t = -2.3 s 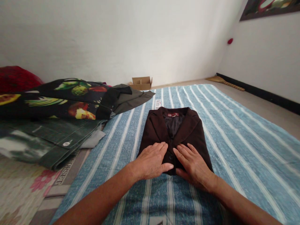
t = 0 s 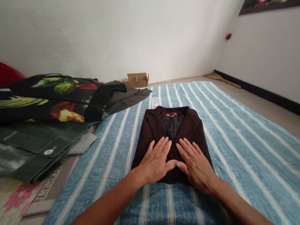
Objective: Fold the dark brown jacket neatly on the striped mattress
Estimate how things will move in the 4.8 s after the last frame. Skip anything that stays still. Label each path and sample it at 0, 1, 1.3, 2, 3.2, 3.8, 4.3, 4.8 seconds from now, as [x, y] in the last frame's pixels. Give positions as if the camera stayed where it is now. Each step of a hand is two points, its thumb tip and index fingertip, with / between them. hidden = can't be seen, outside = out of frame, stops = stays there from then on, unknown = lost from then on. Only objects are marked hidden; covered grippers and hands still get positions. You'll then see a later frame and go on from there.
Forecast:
dark brown jacket: [172, 141] [172, 141] [172, 141] [172, 141] [169, 136] [179, 130] [202, 88] [202, 89]
left hand: [177, 162]/[173, 142] [167, 139]/[156, 126] [167, 139]/[156, 126] [142, 126]/[137, 123] [144, 132]/[143, 125] [152, 130]/[147, 117] [178, 89]/[174, 81] [188, 87]/[187, 83]
right hand: [176, 162]/[176, 146] [177, 134]/[184, 122] [177, 135]/[183, 124] [202, 127]/[203, 125] [195, 148]/[191, 132] [213, 134]/[198, 115] [227, 79]/[214, 76] [216, 85]/[214, 82]

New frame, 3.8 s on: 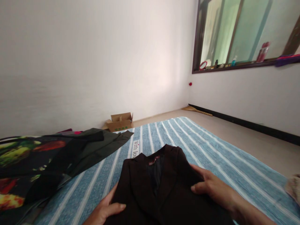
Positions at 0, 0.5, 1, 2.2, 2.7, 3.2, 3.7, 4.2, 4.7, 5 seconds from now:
dark brown jacket: [158, 195] [176, 136] [182, 127] stops
left hand: [128, 202]/[127, 176] [155, 139]/[153, 129] [171, 127]/[168, 123] [170, 131]/[168, 128] [177, 128]/[174, 128] [182, 129]/[178, 128] [179, 139]/[173, 135] [167, 180]/[164, 173] outside/[129, 206] [132, 215]/[130, 200]
right hand: [195, 192]/[178, 165] [194, 125]/[185, 122] [193, 122]/[190, 119] [195, 126]/[197, 126] [186, 124]/[188, 126] [184, 125]/[186, 127] [187, 136]/[188, 136] [173, 177]/[173, 176] [148, 211]/[150, 196] [147, 206]/[150, 195]

